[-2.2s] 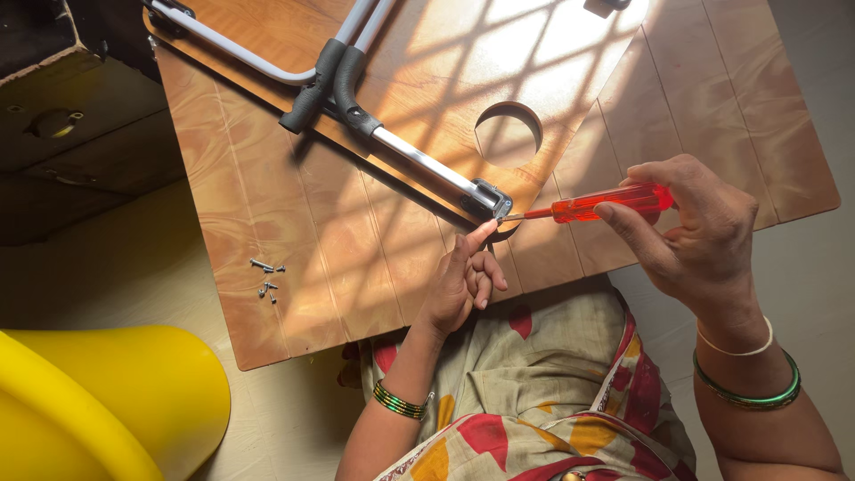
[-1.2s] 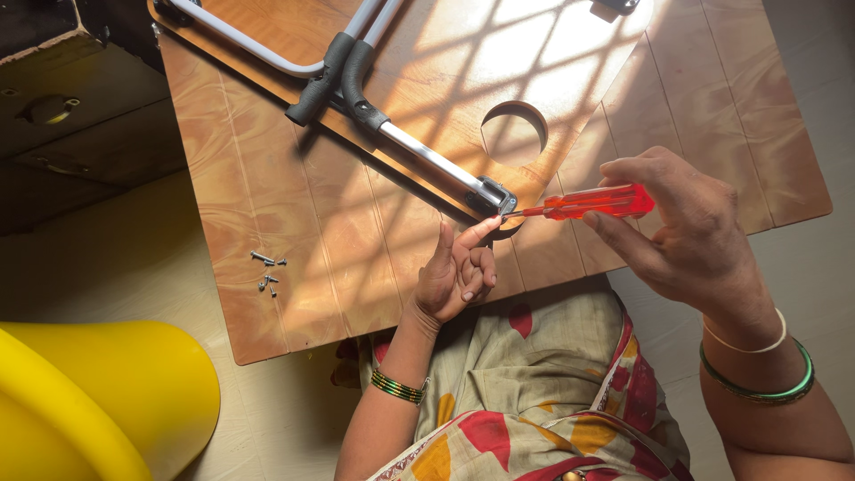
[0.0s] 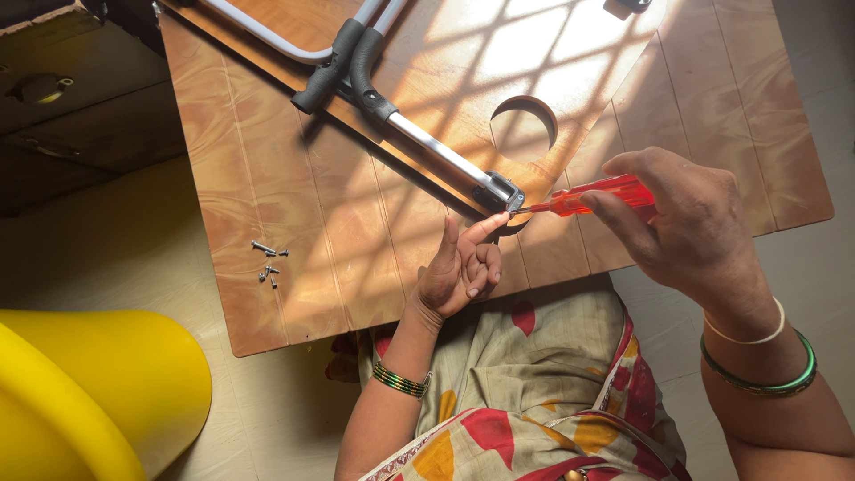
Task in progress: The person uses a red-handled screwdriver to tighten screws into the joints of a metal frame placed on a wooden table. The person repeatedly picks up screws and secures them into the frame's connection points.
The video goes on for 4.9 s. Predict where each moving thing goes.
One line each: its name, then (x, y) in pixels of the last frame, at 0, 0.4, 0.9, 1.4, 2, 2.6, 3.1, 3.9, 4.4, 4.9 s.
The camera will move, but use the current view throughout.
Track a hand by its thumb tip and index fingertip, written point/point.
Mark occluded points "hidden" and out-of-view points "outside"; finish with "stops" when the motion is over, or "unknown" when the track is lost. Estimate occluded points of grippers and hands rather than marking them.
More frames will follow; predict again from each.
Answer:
right hand: (583, 197)/(608, 172) (587, 208)/(601, 177) (593, 191)/(632, 145) (592, 190)/(627, 150) (608, 215)/(626, 176) (598, 204)/(617, 162) (598, 199)/(634, 160) (593, 214)/(612, 178) (602, 203)/(624, 166) (618, 192)/(640, 159)

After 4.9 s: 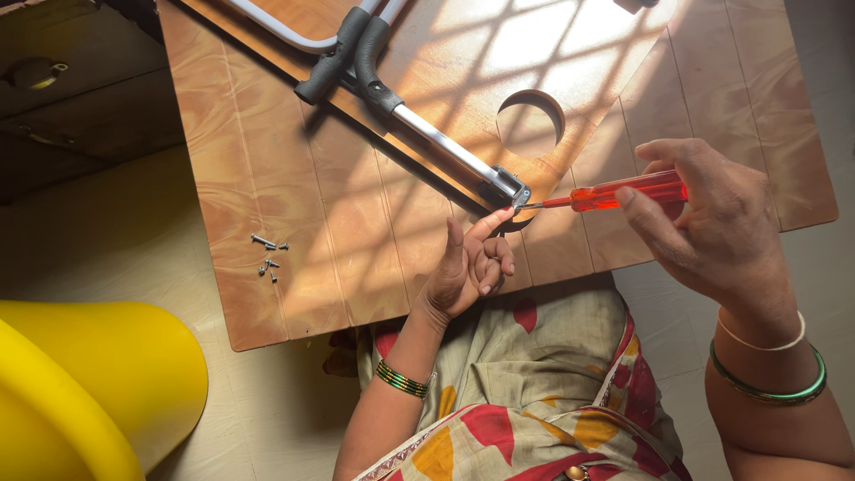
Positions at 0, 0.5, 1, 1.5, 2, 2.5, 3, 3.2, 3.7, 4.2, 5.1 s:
right hand: (622, 189)/(645, 156) (616, 197)/(648, 154) (609, 196)/(634, 165) (623, 185)/(651, 143) (614, 206)/(640, 153) (616, 194)/(643, 164) (607, 183)/(645, 158) (625, 181)/(654, 154) (621, 189)/(652, 153) (635, 205)/(658, 143) (649, 184)/(673, 130)

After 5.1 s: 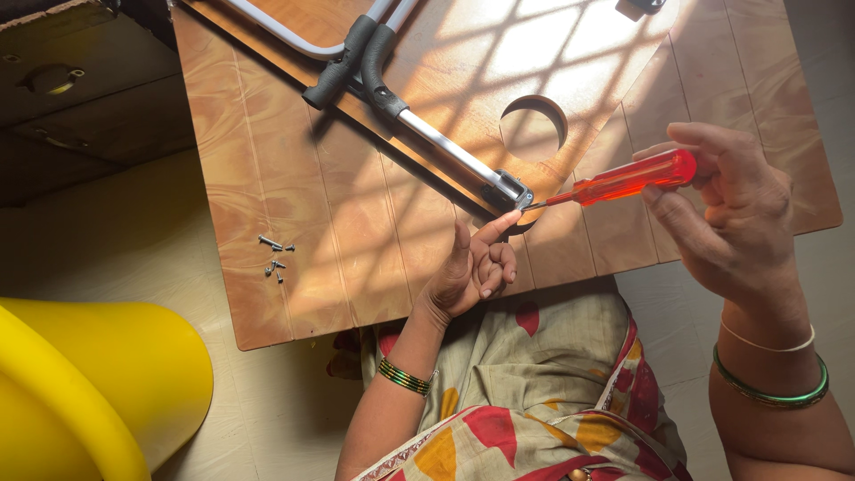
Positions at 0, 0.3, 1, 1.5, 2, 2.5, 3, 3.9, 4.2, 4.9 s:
red-handled screwdriver: (613, 184) (610, 195) (623, 191) (639, 193) (581, 198) (495, 190) (494, 177) (610, 149) (555, 147) (523, 157)
small metal screw: hidden (520, 212) (518, 220) (510, 227) (437, 248) (366, 268) (296, 288) (286, 294) stops
left hand: (452, 222)/(520, 217) (448, 219)/(518, 217) (470, 224)/(513, 231) (496, 227)/(509, 220) (450, 246)/(455, 243) (290, 295)/(289, 292) (302, 293)/(301, 299) (506, 226)/(462, 150) (518, 223)/(482, 145) (515, 218)/(483, 144)
right hand: (650, 184)/(674, 130) (619, 179)/(652, 148) (657, 184)/(681, 136) (682, 176)/(714, 135) (632, 183)/(647, 142) (547, 168)/(556, 158) (552, 153)/(557, 149) (660, 137)/(689, 99) (581, 134)/(601, 97) (534, 153)/(533, 121)

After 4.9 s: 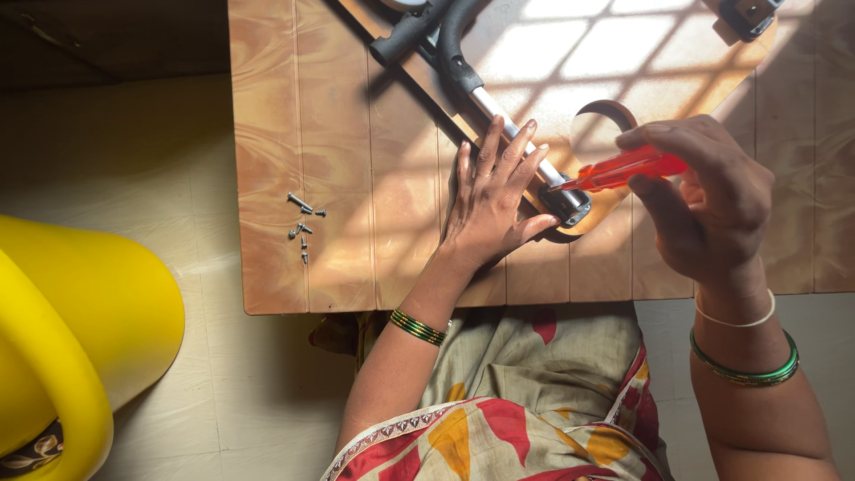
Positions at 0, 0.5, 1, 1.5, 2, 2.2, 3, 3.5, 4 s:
red-handled screwdriver: (619, 170) (621, 172) (610, 180) (591, 192) (614, 161) (625, 161) (633, 168) (630, 173) (627, 176)
left hand: (555, 227)/(542, 145) (554, 226)/(544, 149) (551, 224)/(545, 157) (551, 190)/(552, 179) (552, 190)/(550, 181) (553, 191)/(553, 182) (496, 184)/(520, 174) stops
right hand: (629, 168)/(647, 134) (675, 116)/(673, 107) (659, 118)/(645, 119) (608, 137)/(584, 140) (590, 168)/(648, 145) (589, 159)/(634, 133) (646, 149)/(672, 128) (652, 162)/(667, 134) (653, 164)/(668, 151)

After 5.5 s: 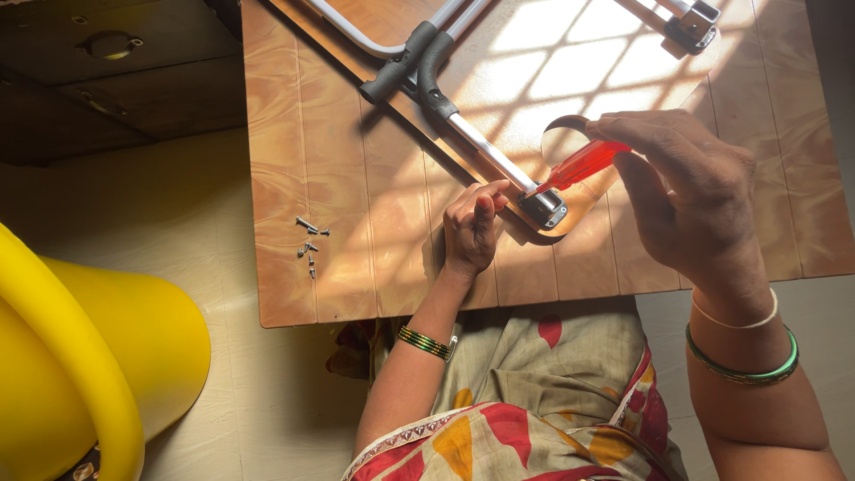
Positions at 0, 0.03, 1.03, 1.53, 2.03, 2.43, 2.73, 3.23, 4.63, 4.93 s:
right hand: (614, 148)/(600, 125) (617, 148)/(599, 124) (590, 129)/(610, 112) (612, 146)/(604, 137) (594, 136)/(601, 122) (609, 139)/(602, 126) (596, 139)/(613, 123) (605, 142)/(612, 122) (573, 159)/(585, 141) (577, 156)/(614, 128)

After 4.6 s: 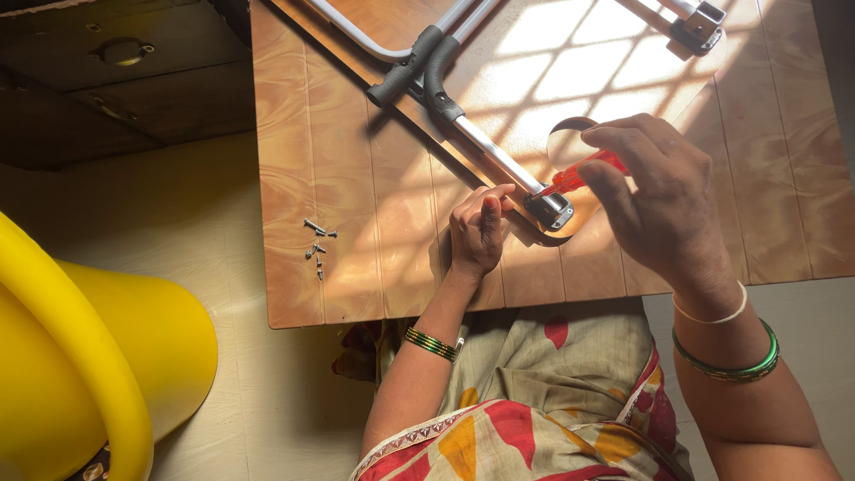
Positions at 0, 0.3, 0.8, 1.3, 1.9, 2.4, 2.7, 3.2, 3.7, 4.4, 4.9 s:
red-handled screwdriver: (576, 176) (581, 168) (589, 178) (586, 180) (587, 174) (586, 179) (587, 174) (589, 179) (602, 171) (602, 174) (598, 178)
left hand: (491, 194)/(511, 188) (490, 195)/(511, 188) (497, 195)/(514, 194) (473, 179)/(522, 200) (468, 180)/(526, 202) (465, 180)/(527, 202) stops
right hand: (576, 159)/(589, 141) (580, 155)/(618, 127) (604, 160)/(611, 137) (589, 165)/(615, 146) (606, 170)/(604, 137) (591, 162)/(615, 140) (608, 166)/(618, 137) (593, 165)/(620, 141) (619, 169)/(630, 138) (615, 164)/(641, 139) (600, 166)/(632, 137)

